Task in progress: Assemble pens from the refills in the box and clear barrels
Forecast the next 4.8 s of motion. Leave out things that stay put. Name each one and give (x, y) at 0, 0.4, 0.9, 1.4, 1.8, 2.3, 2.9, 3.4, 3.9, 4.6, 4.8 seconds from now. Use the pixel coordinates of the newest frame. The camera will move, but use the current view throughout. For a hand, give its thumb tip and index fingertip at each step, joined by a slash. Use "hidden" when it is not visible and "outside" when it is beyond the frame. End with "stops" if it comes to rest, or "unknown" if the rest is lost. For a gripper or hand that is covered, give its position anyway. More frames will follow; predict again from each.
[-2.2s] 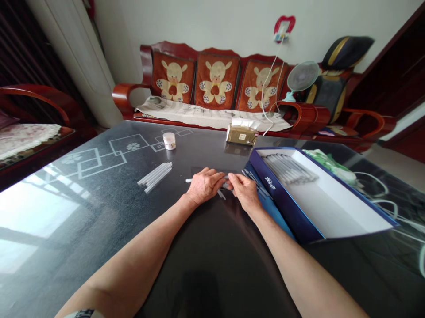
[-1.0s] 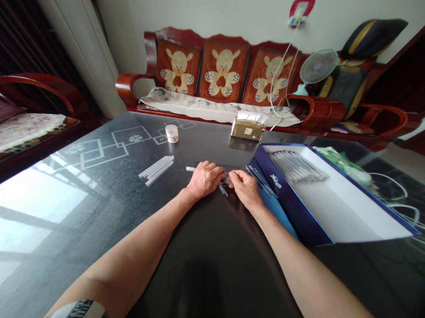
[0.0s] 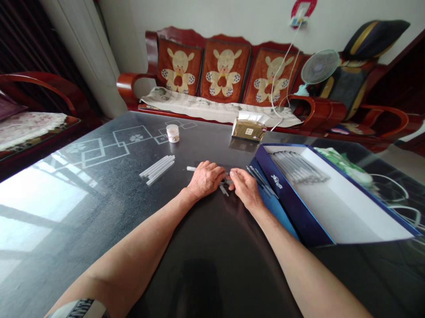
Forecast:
frosted grey pen barrel: (207, 173) (207, 174) (202, 172) (200, 173) (202, 173) (205, 172) (201, 171) (199, 171) (202, 171) (210, 169) (224, 157)
thin pen refill: hidden hidden hidden hidden hidden hidden (226, 174) (248, 177) (257, 179) hidden hidden
left hand: (225, 174)/(223, 174) (225, 175)/(223, 174) (220, 171)/(218, 170) (217, 169)/(215, 169) (217, 171)/(216, 171) (227, 175)/(223, 173) (224, 174)/(221, 173) (219, 170)/(220, 166) (217, 171)/(222, 166) (225, 175)/(230, 164) (218, 162)/(216, 163)
right hand: (231, 172)/(229, 172) (231, 174)/(229, 174) (227, 182)/(223, 178) (224, 188)/(222, 177) (221, 182)/(220, 176) (232, 175)/(229, 176) (232, 176)/(228, 170) (249, 179)/(247, 179) (246, 178)/(244, 178) (229, 173)/(229, 172) (239, 167)/(240, 167)

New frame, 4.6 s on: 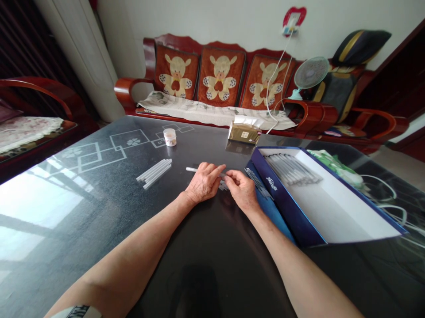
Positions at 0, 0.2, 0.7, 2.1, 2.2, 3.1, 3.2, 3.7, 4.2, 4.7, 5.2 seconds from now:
frosted grey pen barrel: (207, 172) (220, 160) (203, 159) (224, 177) (225, 177) (219, 186) (218, 187) (218, 181) (218, 181) (219, 186) (218, 182)
left hand: (221, 178)/(226, 167) (214, 165)/(212, 166) (206, 156)/(210, 154) (231, 174)/(226, 181) (230, 177)/(226, 179) (234, 176)/(225, 183) (233, 177)/(226, 183) (230, 179)/(226, 182) (229, 177)/(225, 182) (231, 176)/(229, 182) (230, 180)/(228, 182)
right hand: (225, 176)/(225, 175) (234, 170)/(236, 170) (230, 174)/(227, 170) (240, 166)/(236, 165) (241, 165)/(235, 166) (236, 169)/(233, 173) (236, 170)/(233, 173) (235, 169)/(236, 172) (235, 169)/(236, 169) (237, 168)/(236, 166) (235, 169)/(235, 170)

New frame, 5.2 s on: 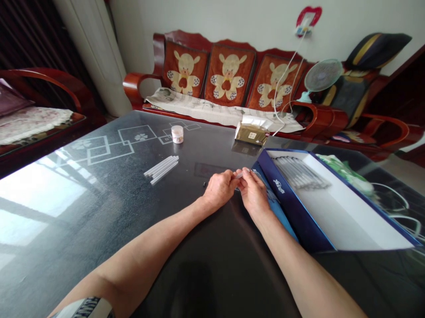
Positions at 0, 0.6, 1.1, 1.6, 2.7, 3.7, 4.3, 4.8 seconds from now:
frosted grey pen barrel: (226, 181) (220, 173) (183, 168) (166, 175) (168, 170) stops
frosted grey pen barrel: hidden hidden hidden hidden hidden (261, 157) (211, 170) (214, 173)
left hand: (237, 180)/(235, 182) (230, 168)/(228, 175) (192, 162)/(190, 162) (176, 172)/(168, 159) (205, 165)/(206, 160) (213, 163)/(214, 161) (219, 154)/(223, 158) (232, 177)/(229, 173)
right hand: (244, 169)/(244, 170) (252, 179)/(250, 176) (251, 181)/(250, 177) (252, 182)/(249, 177) (286, 164)/(280, 159) (259, 160)/(257, 161) (237, 174)/(233, 172) (240, 173)/(235, 176)

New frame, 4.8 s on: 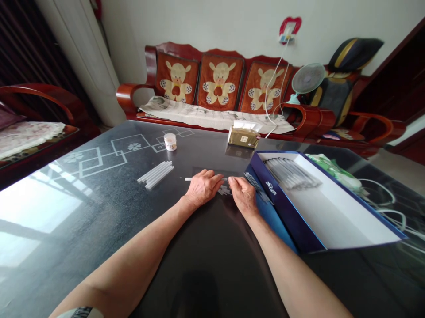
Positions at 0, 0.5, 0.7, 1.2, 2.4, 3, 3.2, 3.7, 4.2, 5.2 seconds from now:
frosted grey pen barrel: (207, 179) (205, 180) (205, 179) (205, 180) (203, 179) (204, 180) (205, 182) (196, 178) (197, 178) (204, 175)
thin pen refill: hidden hidden hidden hidden hidden hidden hidden (231, 178) (230, 181) (253, 186)
left hand: (224, 182)/(222, 178) (224, 182)/(220, 181) (224, 181)/(219, 181) (224, 182)/(219, 182) (222, 181)/(216, 181) (222, 183)/(218, 182) (223, 184)/(221, 181) (219, 181)/(217, 180) (214, 180)/(219, 175) (212, 172)/(217, 165)
right hand: (231, 178)/(227, 181) (229, 181)/(226, 179) (230, 181)/(229, 175) (230, 180)/(228, 178) (233, 181)/(230, 178) (230, 182)/(225, 181) (228, 183)/(225, 183) (246, 177)/(247, 171) (232, 184)/(228, 182) (247, 185)/(246, 185)

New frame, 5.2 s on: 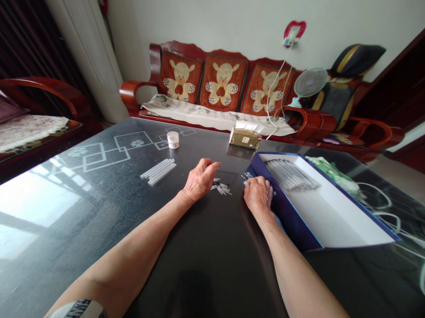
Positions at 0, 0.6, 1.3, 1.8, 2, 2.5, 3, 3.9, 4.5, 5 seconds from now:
frosted grey pen barrel: (206, 173) (206, 165) (227, 178) (225, 181) (221, 183) (218, 184) (216, 181) (210, 177) (179, 173) (165, 175)
left hand: (214, 171)/(219, 163) (196, 156)/(192, 154) (221, 175)/(219, 173) (229, 181)/(228, 188) (228, 180)/(225, 183) (226, 180)/(223, 185) (222, 178)/(220, 180) (217, 173)/(215, 175) (189, 167)/(186, 169) (178, 169)/(177, 156)
right hand: (247, 185)/(246, 184) (244, 188)/(242, 186) (243, 173)/(243, 172) (238, 174)/(238, 169) (238, 172)/(236, 175) (254, 169)/(252, 171) (242, 184)/(241, 180) (237, 182)/(233, 180) (235, 182)/(231, 183) (235, 182)/(231, 183)

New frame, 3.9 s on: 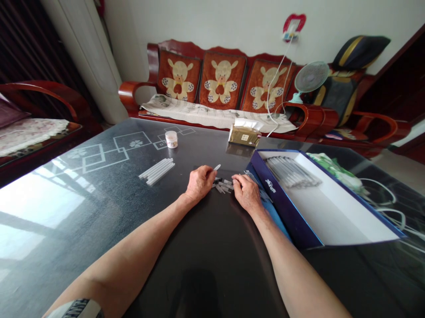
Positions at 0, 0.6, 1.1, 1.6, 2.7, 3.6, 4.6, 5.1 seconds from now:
frosted grey pen barrel: (208, 176) (177, 172) (163, 174) (159, 177) stops
frosted grey pen barrel: hidden hidden hidden hidden hidden (204, 161) (208, 171) (209, 172)
left hand: (215, 172)/(214, 174) (187, 166)/(185, 168) (176, 169)/(176, 155) (169, 167)/(172, 161) (204, 166)/(205, 164) (212, 154)/(214, 156) (225, 175)/(223, 173) (226, 176)/(224, 173)
right hand: (236, 180)/(232, 178) (234, 180)/(230, 181) (234, 181)/(230, 181) (234, 180)/(230, 181) (275, 166)/(277, 171) (232, 177)/(230, 176) (229, 176)/(231, 171) (230, 176)/(231, 172)

